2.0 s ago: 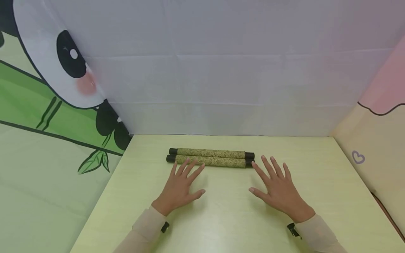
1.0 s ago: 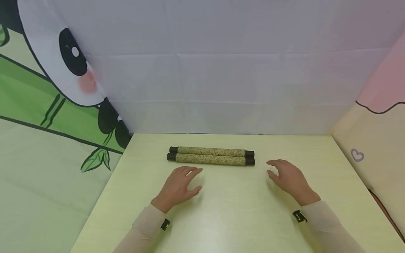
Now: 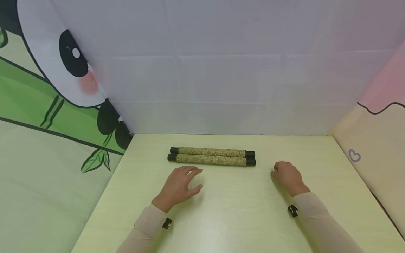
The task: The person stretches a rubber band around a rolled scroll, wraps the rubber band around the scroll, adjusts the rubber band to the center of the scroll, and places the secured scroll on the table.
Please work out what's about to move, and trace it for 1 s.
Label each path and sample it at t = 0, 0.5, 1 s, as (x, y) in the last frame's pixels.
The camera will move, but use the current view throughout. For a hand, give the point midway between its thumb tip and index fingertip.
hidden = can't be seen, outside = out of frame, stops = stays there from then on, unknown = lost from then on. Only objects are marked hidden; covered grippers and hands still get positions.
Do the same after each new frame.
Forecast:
right hand: (268, 171) (268, 172) (260, 167)

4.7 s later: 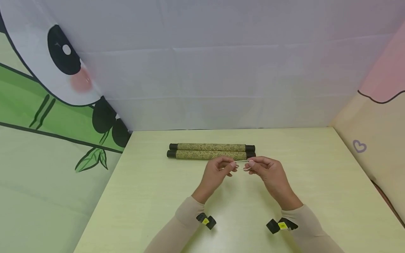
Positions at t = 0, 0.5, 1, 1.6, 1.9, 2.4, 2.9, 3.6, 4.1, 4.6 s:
white rubber band: (244, 163) (247, 164) (258, 164) (273, 161) (277, 165) (275, 165) (278, 162) stops
left hand: (230, 163) (228, 157) (229, 160) (229, 159) (228, 160) (228, 160) (226, 152) (224, 142) (225, 146) (225, 150)
right hand: (242, 162) (243, 162) (253, 162) (264, 157) (263, 159) (263, 158) (267, 156) stops

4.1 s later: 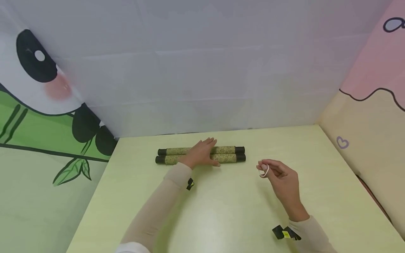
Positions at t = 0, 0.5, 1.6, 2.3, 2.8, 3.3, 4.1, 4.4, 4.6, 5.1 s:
green patterned rolled scroll with black ends: (201, 155) (201, 154) (202, 155) (211, 137) (208, 131) (214, 137) (218, 150) stops
white rubber band: (265, 171) (266, 172) (271, 167) (272, 162) (268, 159) (261, 157) (253, 161) (248, 159) (250, 151) (242, 123)
left hand: (213, 152) (213, 156) (213, 154) (213, 135) (206, 125) (211, 128) (217, 141) stops
right hand: (256, 164) (257, 165) (261, 161) (260, 155) (257, 154) (252, 152) (244, 157) (239, 154) (239, 147) (233, 122)

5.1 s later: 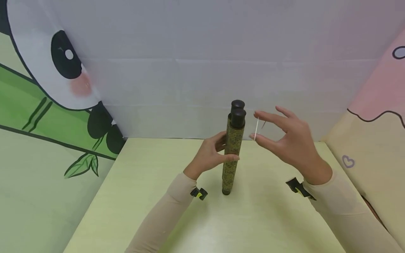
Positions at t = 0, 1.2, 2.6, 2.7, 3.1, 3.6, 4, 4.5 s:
white rubber band: (258, 128) (241, 105) (233, 114) (233, 114) (233, 116) (234, 117) (234, 118) (233, 120)
right hand: (249, 126) (233, 102) (225, 108) (225, 109) (225, 112) (226, 109) (227, 111) (225, 116)

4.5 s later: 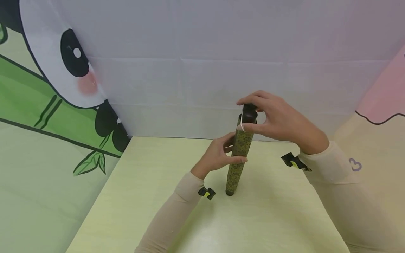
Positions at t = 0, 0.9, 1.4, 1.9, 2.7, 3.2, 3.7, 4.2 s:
green patterned rolled scroll with black ends: (240, 151) (244, 149) (243, 146) (246, 143) (246, 138) (244, 138) (244, 145) (243, 152)
white rubber band: (242, 122) (250, 120) (252, 121) (254, 119) (257, 112) (254, 111) (253, 115) hidden
left hand: (239, 144) (243, 144) (243, 141) (245, 138) (245, 132) (244, 134) (234, 137) (232, 145)
right hand: (234, 117) (246, 112) (254, 111) (260, 121) (260, 126) (253, 124) (253, 128) unknown

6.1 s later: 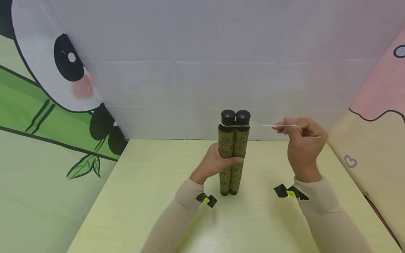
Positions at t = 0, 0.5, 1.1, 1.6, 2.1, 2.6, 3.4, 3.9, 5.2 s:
green patterned rolled scroll with black ends: (232, 154) (234, 149) (235, 149) (233, 150) (232, 149) (232, 149) (231, 152) (231, 153) (233, 146)
white rubber band: (256, 126) (263, 120) (270, 121) (261, 123) (258, 120) (258, 120) (262, 125) (266, 127) (243, 114)
left hand: (235, 154) (237, 149) (237, 149) (236, 151) (235, 149) (235, 149) (234, 153) (233, 153) (237, 145)
right hand: (279, 126) (297, 121) (319, 122) (303, 126) (296, 114) (293, 114) (299, 114) (304, 111) (217, 115)

